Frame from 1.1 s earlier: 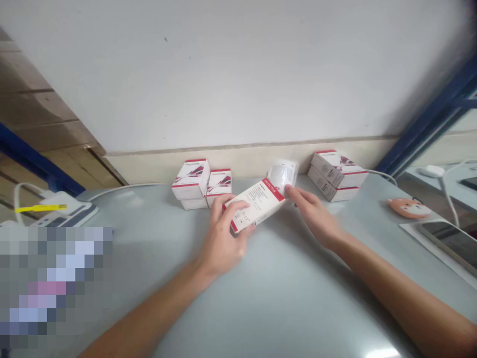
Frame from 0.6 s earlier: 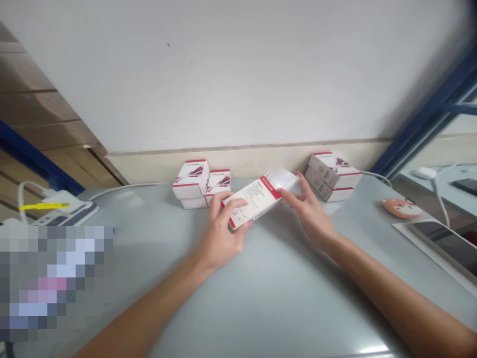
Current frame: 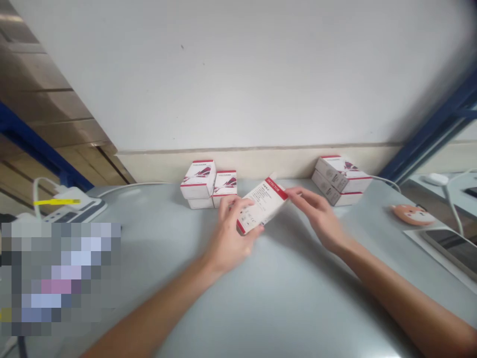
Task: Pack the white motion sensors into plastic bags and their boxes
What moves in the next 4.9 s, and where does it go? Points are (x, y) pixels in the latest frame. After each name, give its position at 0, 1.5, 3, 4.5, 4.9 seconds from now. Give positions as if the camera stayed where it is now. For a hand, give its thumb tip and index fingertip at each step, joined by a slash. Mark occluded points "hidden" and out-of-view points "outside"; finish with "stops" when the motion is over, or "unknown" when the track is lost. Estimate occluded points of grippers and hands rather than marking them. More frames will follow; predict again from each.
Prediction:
white and red cardboard box: (262, 204) (264, 221) (253, 196) (225, 175) (225, 175)
white and red cardboard box: (352, 176) (352, 176) (352, 176) (357, 177) (307, 170)
left hand: (256, 227)/(254, 207) (267, 230)/(259, 197) (215, 185)/(221, 175) (208, 193)/(205, 176) (255, 222)/(251, 205)
right hand: (289, 193)/(282, 201) (285, 215)/(277, 212) (261, 232)/(268, 188) (333, 170)/(350, 160) (315, 167)/(307, 171)

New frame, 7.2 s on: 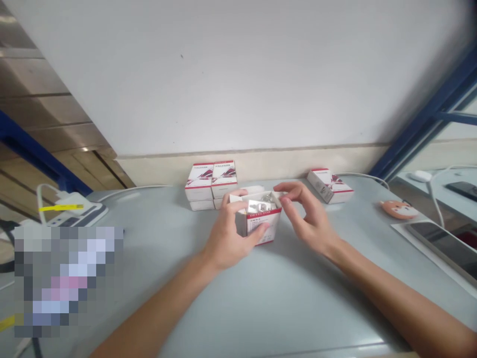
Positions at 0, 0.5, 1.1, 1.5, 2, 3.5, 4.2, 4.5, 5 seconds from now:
white and red cardboard box: (261, 223) (261, 224) (266, 225) (267, 225) (263, 216) (258, 210) (259, 209) (261, 212) (261, 221)
small white mounting bracket: (261, 207) (262, 208) (301, 169) (291, 195) hidden (292, 202) (292, 202) hidden hidden
left hand: (263, 224)/(250, 206) (266, 224)/(256, 201) (267, 224)/(256, 197) (266, 224)/(257, 199) (266, 224)/(262, 208) (256, 218)/(263, 210) (259, 221)/(268, 213) (264, 223)/(279, 221) (278, 230)/(296, 235)
right hand: (284, 200)/(287, 206) (272, 212)/(263, 204) (307, 181)/(304, 180) (287, 197)/(283, 194) (300, 202)/(288, 198) (298, 198)/(298, 197) (304, 193)/(303, 188) (282, 206)/(274, 205) (276, 207)/(271, 206)

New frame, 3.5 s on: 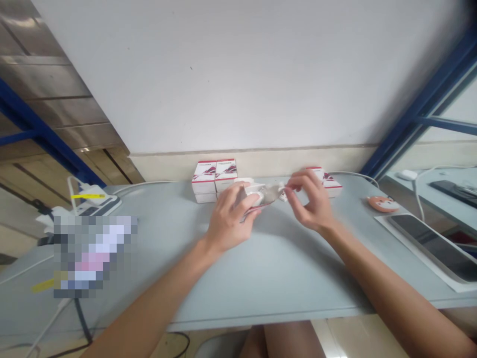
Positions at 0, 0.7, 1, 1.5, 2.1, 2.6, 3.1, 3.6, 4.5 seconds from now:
white and red cardboard box: (255, 200) (255, 198) (255, 200) (257, 207) (255, 207) (262, 204) (264, 208) (264, 208) (248, 201)
white motion sensor: hidden hidden hidden hidden hidden (285, 191) (322, 174) (299, 181) (278, 195)
clear plastic bag: hidden hidden hidden hidden hidden (287, 189) (322, 173) (299, 181) (279, 194)
left hand: (254, 208)/(259, 199) (256, 210)/(262, 202) (260, 212)/(272, 208) (273, 218)/(286, 221) (264, 218)/(266, 207) (261, 221)/(260, 188) (260, 211)/(258, 189) (253, 206)/(260, 200) (256, 214)/(257, 200)
right hand: (289, 191)/(289, 190) (296, 188)/(295, 184) (276, 197)/(269, 197) (270, 198)/(267, 199) (275, 199)/(275, 201) (293, 179)/(295, 182) (323, 167)/(321, 166) (313, 174)/(311, 175) (293, 178)/(294, 185)

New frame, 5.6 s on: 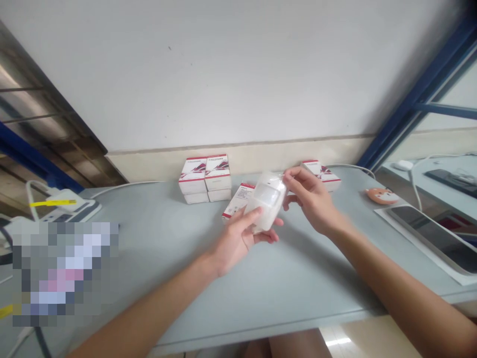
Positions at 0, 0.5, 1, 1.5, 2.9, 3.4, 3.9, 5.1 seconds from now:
white motion sensor: (265, 202) (267, 202) (273, 203) (278, 210) (273, 239) (264, 222) (266, 223) (273, 236)
clear plastic bag: (268, 196) (269, 197) (277, 195) (282, 201) (323, 167) (272, 180) stops
left hand: (263, 207)/(276, 206) (265, 210)/(277, 206) (264, 207)/(279, 207) (269, 214)/(285, 215) (286, 253)/(287, 235) (252, 209)/(278, 214) (254, 221)/(273, 210) (262, 226)/(280, 237)
right hand: (285, 176)/(285, 184) (288, 175)/(287, 183) (297, 172)/(297, 179) (301, 176)/(302, 182) (348, 146)/(341, 150) (293, 181)/(295, 177) (273, 192)/(273, 207) (317, 155)/(311, 163)

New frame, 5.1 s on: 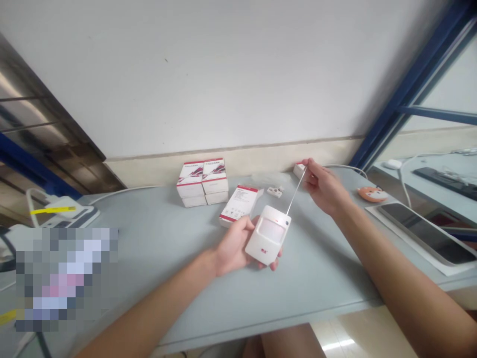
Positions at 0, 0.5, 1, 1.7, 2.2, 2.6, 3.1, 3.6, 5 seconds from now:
white motion sensor: (268, 236) (265, 236) (265, 239) (270, 241) (268, 232) (257, 221) (251, 214) (256, 217) (244, 206)
left hand: (258, 226)/(276, 236) (258, 225)/(270, 238) (256, 228)/(271, 240) (261, 229)/(273, 236) (256, 218)/(272, 226) (244, 208)/(262, 211) (242, 203)/(258, 206) (245, 204)/(263, 207) (234, 198)/(253, 202)
right hand: (308, 157)/(303, 165) (337, 144)/(339, 158) (337, 147)/(333, 156) (334, 151)/(339, 156) (301, 167)/(306, 172) (282, 181)/(284, 185) (277, 186)/(273, 186) (290, 186)/(287, 182) (301, 172)/(303, 172)

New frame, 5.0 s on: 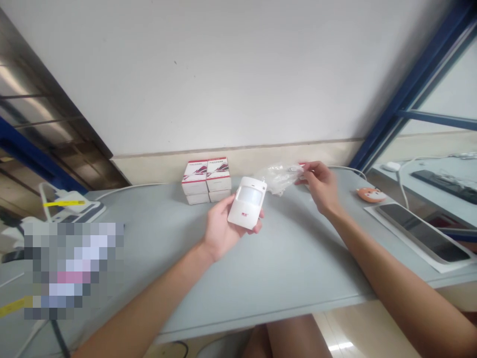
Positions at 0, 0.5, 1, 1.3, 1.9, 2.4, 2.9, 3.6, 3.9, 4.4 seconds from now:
white motion sensor: (247, 203) (254, 207) (261, 216) (261, 216) (260, 215) (258, 213) (252, 206) (259, 214) (256, 210) (253, 208)
clear plastic bag: (279, 178) (279, 179) (285, 180) (285, 181) (285, 182) (274, 179) (263, 174) (267, 178) (264, 171) (260, 171)
left hand: (238, 195)/(256, 199) (244, 197)/(259, 193) (251, 203)/(253, 189) (253, 202)/(264, 193) (250, 202)/(266, 195) (248, 200)/(261, 193) (245, 196)/(252, 188) (255, 203)/(259, 197) (251, 200)/(254, 197) (248, 197)/(253, 191)
right hand: (302, 172)/(304, 172) (299, 172)/(302, 173) (305, 174)/(309, 170) (305, 174)/(309, 171) (305, 173)/(307, 172) (298, 177)/(300, 164) (273, 189)/(268, 183) (279, 187)/(276, 189) (275, 191)/(270, 193) (275, 191)/(269, 185)

